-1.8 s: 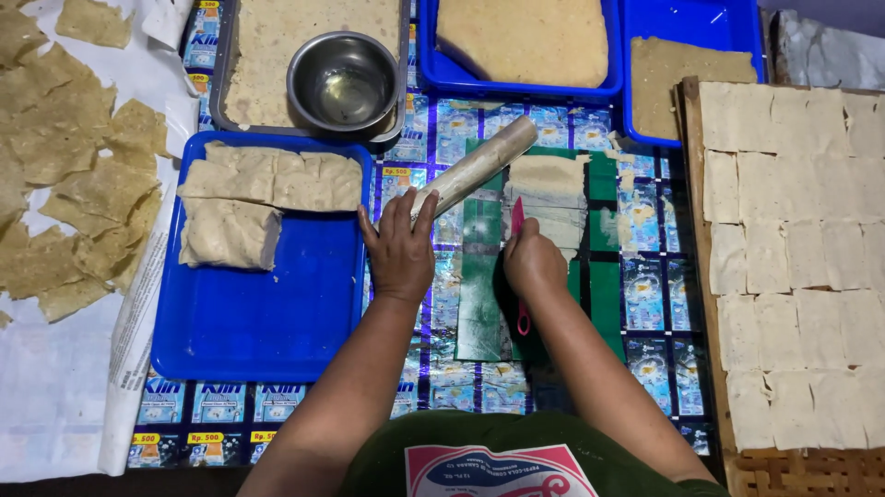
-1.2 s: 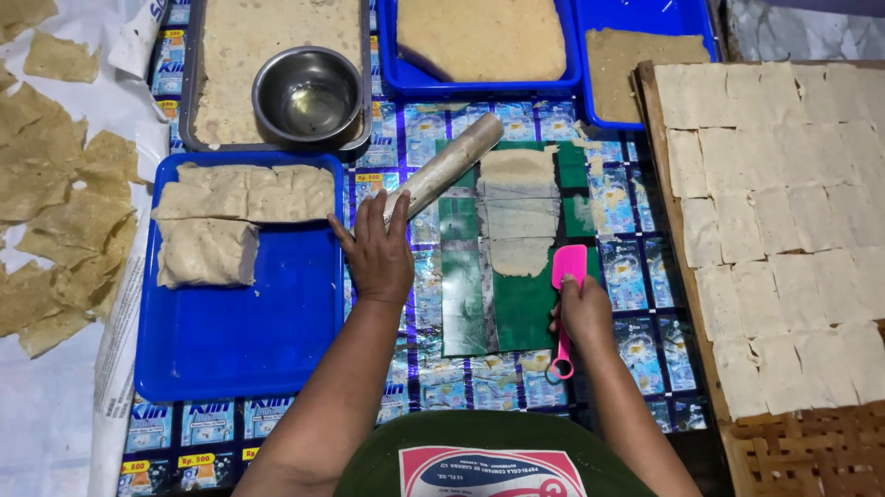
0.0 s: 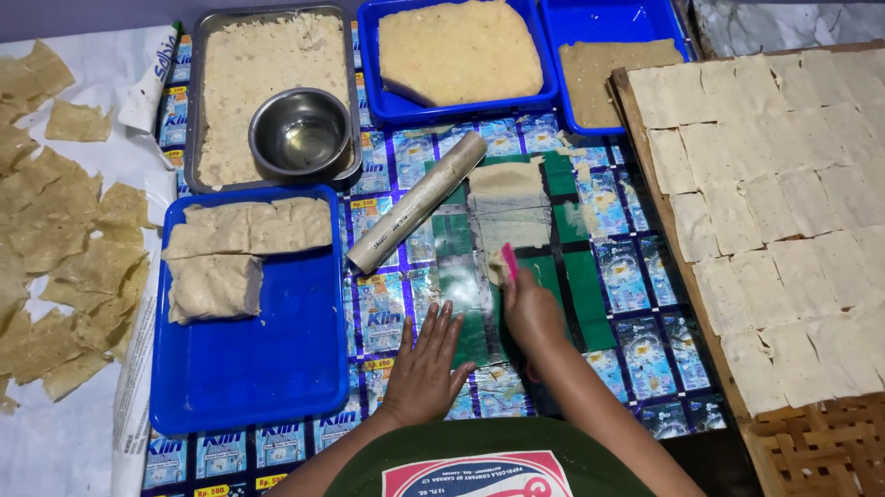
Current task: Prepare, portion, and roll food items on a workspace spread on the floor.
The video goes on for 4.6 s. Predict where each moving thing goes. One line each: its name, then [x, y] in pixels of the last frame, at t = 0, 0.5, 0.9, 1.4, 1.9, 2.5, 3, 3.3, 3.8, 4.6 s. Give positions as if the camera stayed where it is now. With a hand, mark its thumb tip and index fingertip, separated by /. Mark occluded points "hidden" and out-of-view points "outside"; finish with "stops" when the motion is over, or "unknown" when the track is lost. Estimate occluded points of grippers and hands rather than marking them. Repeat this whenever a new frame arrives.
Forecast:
pink plastic spatula: [512, 269] [470, 287] [582, 251] [580, 220] [563, 236] [585, 258] [562, 179] [583, 203] [562, 182] [578, 218]
right hand: [509, 282]/[517, 285] [484, 308]/[468, 278] [583, 273]/[581, 252] [584, 236]/[580, 219] [565, 254]/[562, 239] [584, 273]/[585, 262] [575, 174]/[579, 182] [592, 213]/[589, 217] [569, 192]/[578, 197] [594, 228]/[583, 229]

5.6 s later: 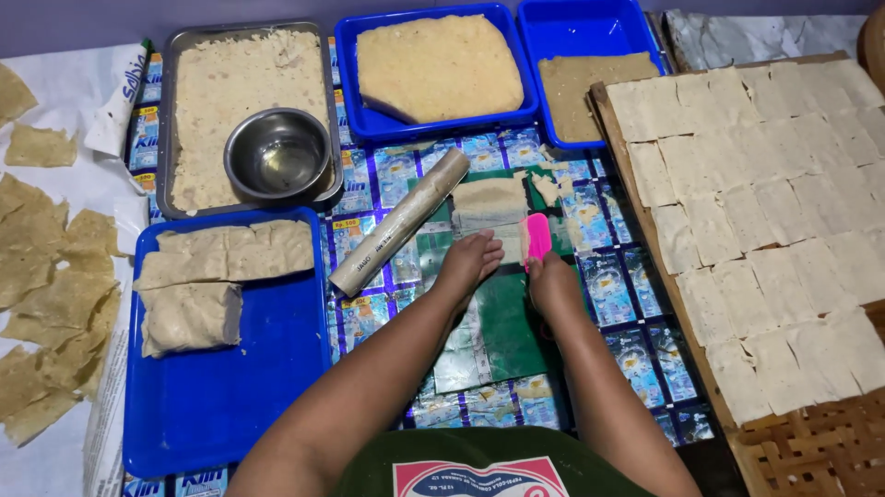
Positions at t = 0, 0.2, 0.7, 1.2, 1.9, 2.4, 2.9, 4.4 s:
pink plastic spatula: [539, 246] [506, 250] [530, 259] [527, 267] [546, 260] stops
thin rectangular dough piece: [507, 244] [492, 247] [497, 251] [468, 256] [648, 309] [843, 319] [857, 301] outside
left hand: [484, 231]/[489, 231] [472, 223]/[501, 231] [492, 235]/[484, 236] [465, 235]/[466, 233] [615, 264]/[610, 270] [795, 283]/[800, 276] [828, 268]/[840, 261] [524, 320]/[531, 299]
right hand: [532, 262]/[541, 269] [517, 282]/[522, 266] [525, 286]/[534, 277] [529, 282]/[522, 281] [739, 320]/[680, 306] outside/[873, 326] outside/[873, 326] [579, 320]/[584, 303]

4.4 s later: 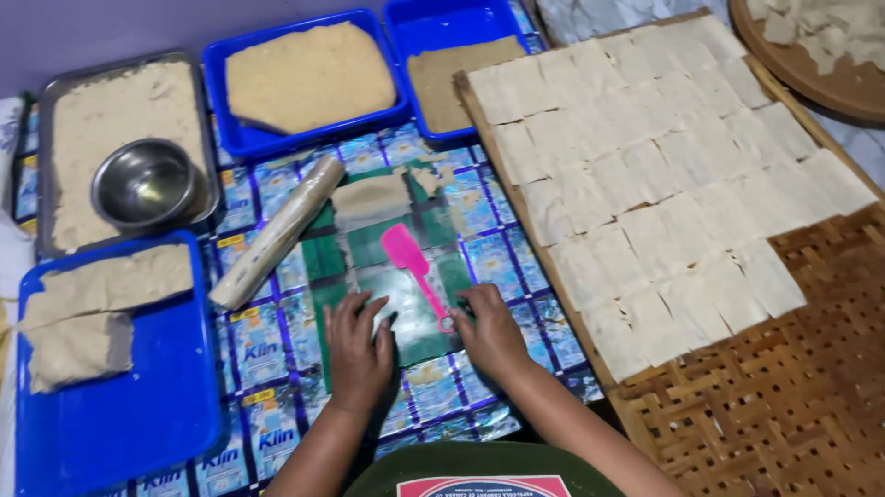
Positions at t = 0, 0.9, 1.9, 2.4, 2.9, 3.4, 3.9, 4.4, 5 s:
pink plastic spatula: [416, 269] [358, 301] [394, 216] [338, 259] [377, 212] [404, 336] stops
plastic-wrapped rolling pin: [278, 232] [278, 232] [278, 232] [278, 232] [278, 232] [285, 227] [357, 196] [360, 204] [367, 224]
left hand: [386, 323]/[389, 300] [253, 277]/[235, 248] [243, 278]/[230, 247] [242, 277]/[229, 246] [243, 277]/[227, 246] [258, 267]/[234, 246] [334, 209]/[314, 186] [306, 187]/[303, 198] [312, 182]/[295, 161]
right hand: [453, 314]/[458, 296] [397, 307]/[377, 297] [426, 251]/[407, 220] [365, 261]/[346, 247] [406, 236]/[386, 214] [396, 276]/[392, 268] [381, 162]/[402, 166] [389, 165]/[405, 178] [378, 179]/[380, 164]

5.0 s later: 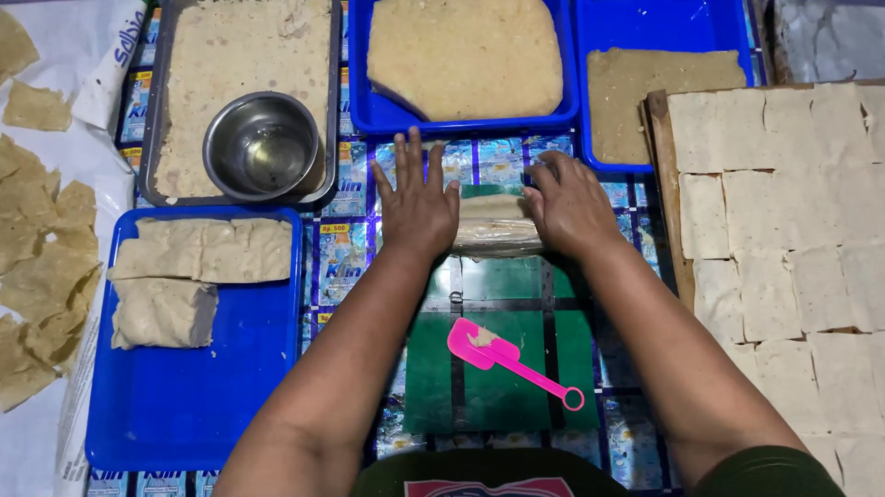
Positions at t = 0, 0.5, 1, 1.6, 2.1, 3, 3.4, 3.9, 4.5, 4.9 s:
plastic-wrapped rolling pin: [495, 235] [493, 244] [490, 264] [483, 332] [474, 327] [484, 308] [514, 294] [500, 258] [453, 282] [452, 328]
left hand: [452, 181]/[437, 149] [459, 188]/[436, 142] [443, 225]/[432, 186] [445, 352]/[433, 310] [440, 343]/[423, 302] [456, 287]/[456, 246] [518, 254]/[525, 211] [467, 216]/[453, 179] [401, 259]/[391, 221] [405, 352]/[391, 307]
right hand: [527, 192]/[531, 171] [535, 190]/[541, 154] [530, 235]/[534, 190] [515, 350]/[532, 302] [504, 351]/[523, 306] [506, 349]/[517, 304] [552, 323]/[563, 288] [536, 286]/[536, 243] [484, 253]/[499, 212] [490, 357]/[511, 304]

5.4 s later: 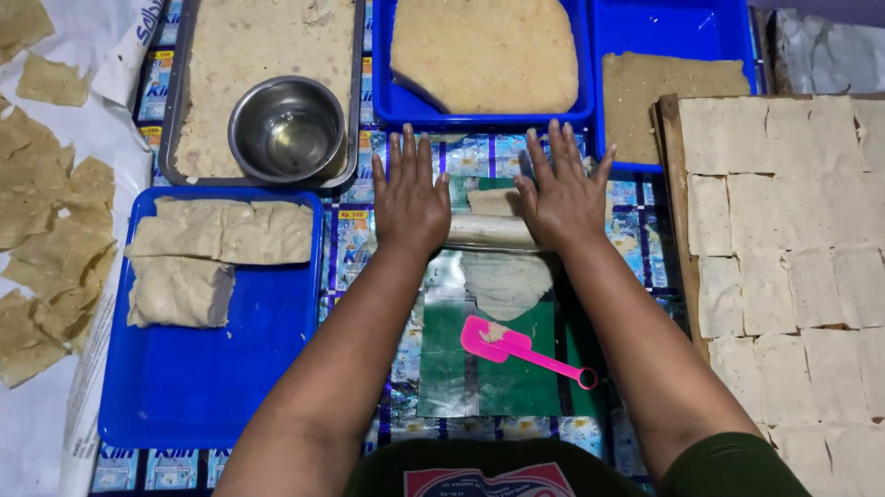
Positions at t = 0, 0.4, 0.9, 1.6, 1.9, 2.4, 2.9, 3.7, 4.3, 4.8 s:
pink plastic spatula: [517, 347] [517, 347] [518, 329] [558, 301] [556, 280] [558, 237] [481, 323] [476, 243] [616, 271] [573, 272]
plastic-wrapped rolling pin: [488, 232] [499, 242] [439, 226] [388, 227] stops
left hand: [445, 173]/[424, 137] [458, 204]/[435, 169] [419, 281]/[390, 248] [398, 306]/[392, 277] stops
right hand: [518, 176]/[530, 134] [522, 284]/[527, 284] [533, 362]/[533, 350] [558, 323]/[568, 321] [553, 303]/[564, 299] [555, 259]/[567, 258] [481, 352]/[492, 343] [471, 270]/[483, 266] [635, 288]/[633, 274] [593, 277]/[593, 278]

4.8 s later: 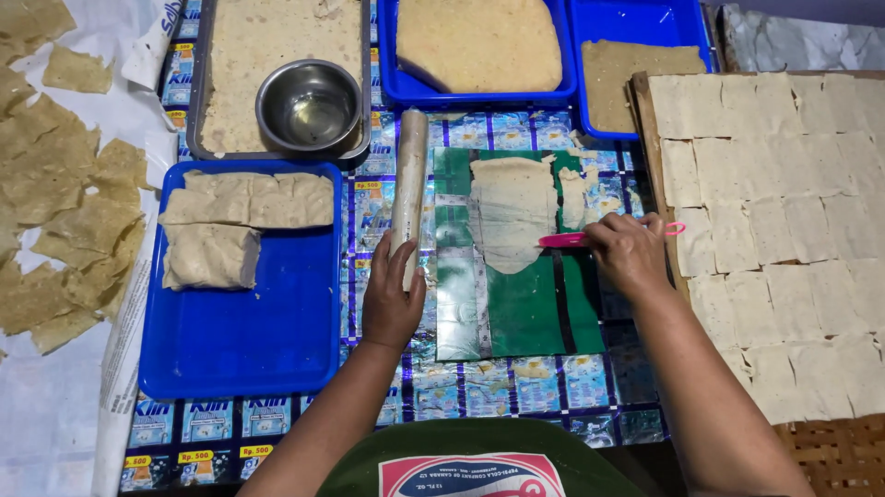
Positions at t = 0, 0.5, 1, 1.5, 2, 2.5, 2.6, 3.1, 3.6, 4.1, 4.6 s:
pink plastic spatula: [574, 240] [497, 240] [618, 203] [615, 205] [582, 203] [522, 200] [502, 200] [580, 269] [577, 187] [566, 281] [490, 280]
right hand: [592, 243]/[593, 244] [512, 243]/[513, 243] [638, 207]/[638, 202] [636, 210]/[634, 204] [599, 202]/[599, 204] [541, 196]/[539, 200] [519, 195]/[518, 199] [605, 289]/[584, 276] [599, 192]/[587, 191] [569, 287]/[569, 290] [497, 318]/[504, 299]

